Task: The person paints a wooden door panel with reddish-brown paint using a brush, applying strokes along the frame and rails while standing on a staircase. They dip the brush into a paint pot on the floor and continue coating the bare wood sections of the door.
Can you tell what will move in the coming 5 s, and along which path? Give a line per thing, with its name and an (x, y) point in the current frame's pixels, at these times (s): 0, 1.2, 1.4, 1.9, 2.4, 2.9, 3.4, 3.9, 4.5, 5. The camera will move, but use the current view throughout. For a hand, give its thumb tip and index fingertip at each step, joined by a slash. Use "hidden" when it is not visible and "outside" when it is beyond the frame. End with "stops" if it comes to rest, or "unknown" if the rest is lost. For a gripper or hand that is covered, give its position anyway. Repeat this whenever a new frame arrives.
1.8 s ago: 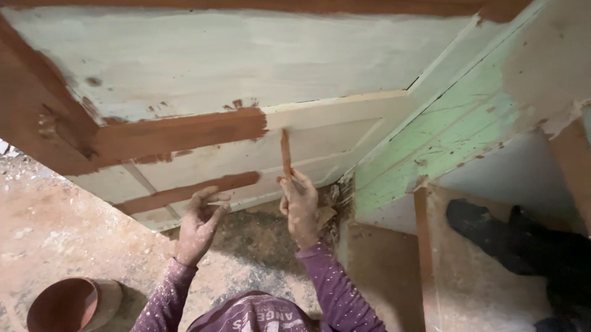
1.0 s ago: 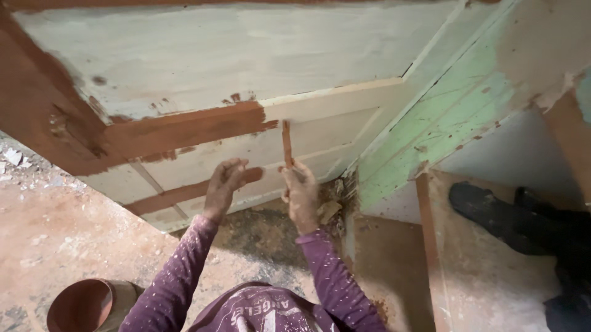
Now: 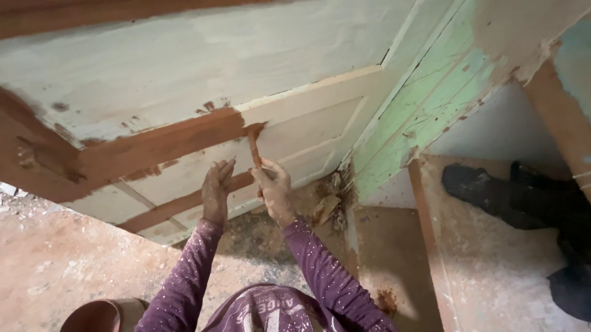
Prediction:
wooden-handled paint brush: (256, 156) (273, 158) (264, 159) (288, 155) (255, 161) (296, 153) (250, 169) (282, 156) (297, 153) (258, 163)
left hand: (212, 172)/(220, 154) (206, 178)/(220, 173) (211, 178)/(225, 174) (210, 179)/(224, 175) (213, 180)/(227, 173) (209, 182)/(225, 175) (217, 183)/(233, 176) stops
right hand: (254, 171)/(256, 161) (273, 184)/(279, 161) (266, 185)/(270, 162) (292, 176)/(297, 156) (260, 186)/(264, 164) (298, 177)/(305, 159) (261, 194)/(263, 175) (280, 180)/(289, 163) (297, 178)/(303, 159) (267, 183)/(269, 165)

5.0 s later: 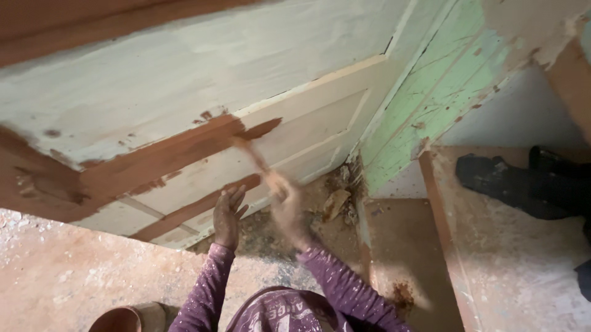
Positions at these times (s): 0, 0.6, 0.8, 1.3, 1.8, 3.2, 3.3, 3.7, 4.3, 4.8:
wooden-handled paint brush: (260, 166) (175, 205) (179, 201) (269, 166) (178, 202) (313, 153) (301, 152) (268, 166) (286, 153) (333, 146)
left hand: (223, 192)/(235, 183) (185, 216)/(192, 208) (168, 221)/(186, 209) (181, 213)/(198, 203) (170, 220)/(186, 212) (221, 205)/(232, 200) stops
right hand: (272, 186)/(272, 167) (194, 225)/(185, 205) (205, 223)/(196, 206) (275, 190)/(282, 173) (198, 223)/(191, 205) (312, 178)/(320, 160) (298, 179)/(305, 163) (285, 189)/(284, 174) (287, 172)/(290, 151) (331, 160)/(336, 150)

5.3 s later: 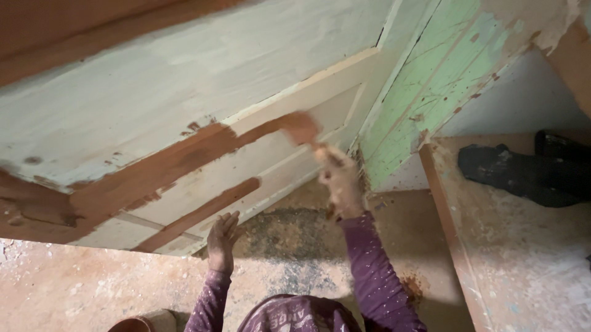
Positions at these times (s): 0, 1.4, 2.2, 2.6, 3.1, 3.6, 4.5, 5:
wooden-handled paint brush: (311, 141) (321, 135) (276, 165) (286, 158) (313, 138) (336, 127) (318, 136) (305, 146)
left hand: (214, 220)/(226, 211) (229, 215)/(240, 211) (248, 207)/(258, 202) (239, 212)/(250, 208) (236, 214)/(248, 208) (233, 215)/(245, 211) (243, 209)/(257, 201) (237, 210)/(251, 203)
right hand: (323, 156)/(323, 148) (322, 152)/(323, 144) (298, 181)/(294, 173) (304, 173)/(293, 168) (322, 153)/(315, 152) (341, 139)/(335, 139) (332, 148)/(331, 142) (322, 161)/(319, 159)

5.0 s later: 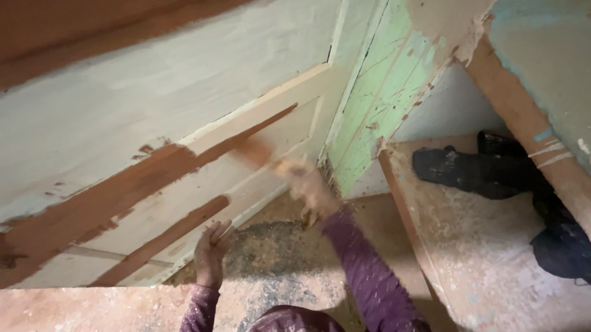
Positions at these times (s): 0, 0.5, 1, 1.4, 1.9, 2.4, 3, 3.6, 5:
wooden-handled paint brush: (268, 161) (244, 190) (223, 191) (325, 125) (314, 130) (267, 161) (235, 179) (222, 192) (318, 138)
left hand: (203, 231)/(219, 222) (203, 230)/(217, 222) (197, 233)/(214, 224) (184, 242)/(203, 232) (189, 239)/(206, 230) (195, 238)/(212, 228) (204, 232)/(218, 224) (216, 229)/(227, 222) (200, 244)/(212, 235)
right hand: (285, 175)/(283, 173) (273, 194)/(271, 188) (255, 188)/(255, 182) (328, 143)/(326, 134) (323, 145)/(319, 143) (276, 187)/(277, 170) (246, 182)/(240, 182) (250, 202)/(246, 201) (324, 150)/(319, 153)

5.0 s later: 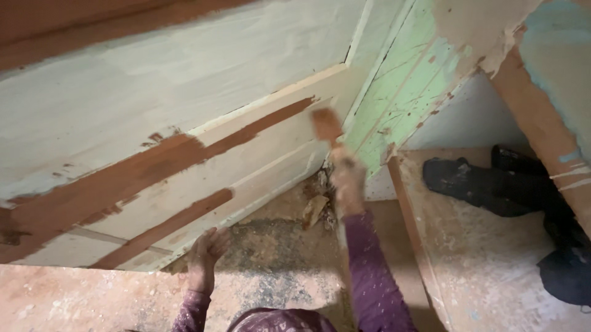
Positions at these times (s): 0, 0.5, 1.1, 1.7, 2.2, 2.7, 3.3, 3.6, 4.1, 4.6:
wooden-handled paint brush: (331, 138) (331, 131) (293, 147) (336, 132) (310, 137) (307, 142) (344, 128) (317, 139) (213, 191) (256, 162)
left hand: (204, 235)/(216, 226) (216, 234)/(227, 227) (233, 231)/(242, 225) (222, 244)/(230, 236) (220, 240)/(228, 232) (213, 238)/(222, 226) (210, 237)/(223, 228) (205, 238)/(215, 226) (217, 234)/(228, 224) (206, 238)/(217, 230)
right hand: (336, 151)/(331, 154) (329, 148)/(327, 145) (314, 160)/(310, 154) (336, 151)/(332, 145) (320, 153)/(318, 149) (320, 153)/(319, 144) (341, 141)/(343, 130) (326, 149)/(327, 139) (234, 203)/(234, 189) (260, 178)/(261, 175)

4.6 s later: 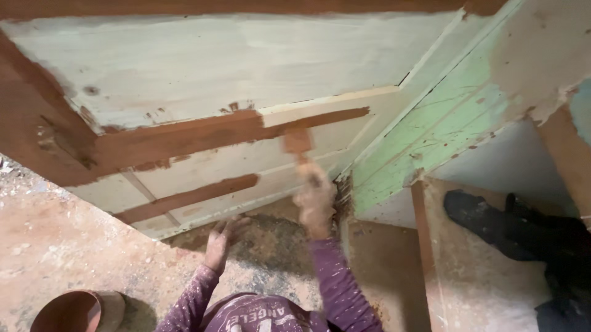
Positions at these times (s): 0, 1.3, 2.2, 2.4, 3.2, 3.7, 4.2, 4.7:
wooden-handled paint brush: (301, 157) (152, 198) (206, 183) (294, 166) (253, 167) (238, 196) (273, 171) (292, 159)
left hand: (232, 217)/(241, 213) (203, 222)/(219, 212) (174, 246)/(188, 239) (180, 243)/(192, 236) (225, 217)/(235, 208) (247, 208)/(256, 213) (267, 194)/(278, 200) (235, 194)/(255, 198)
right hand: (302, 172)/(301, 170) (194, 231)/(190, 204) (218, 222)/(224, 187) (282, 203)/(297, 177) (261, 203)/(271, 180) (248, 227)/(264, 205) (272, 184)/(277, 169) (285, 163)/(290, 152)

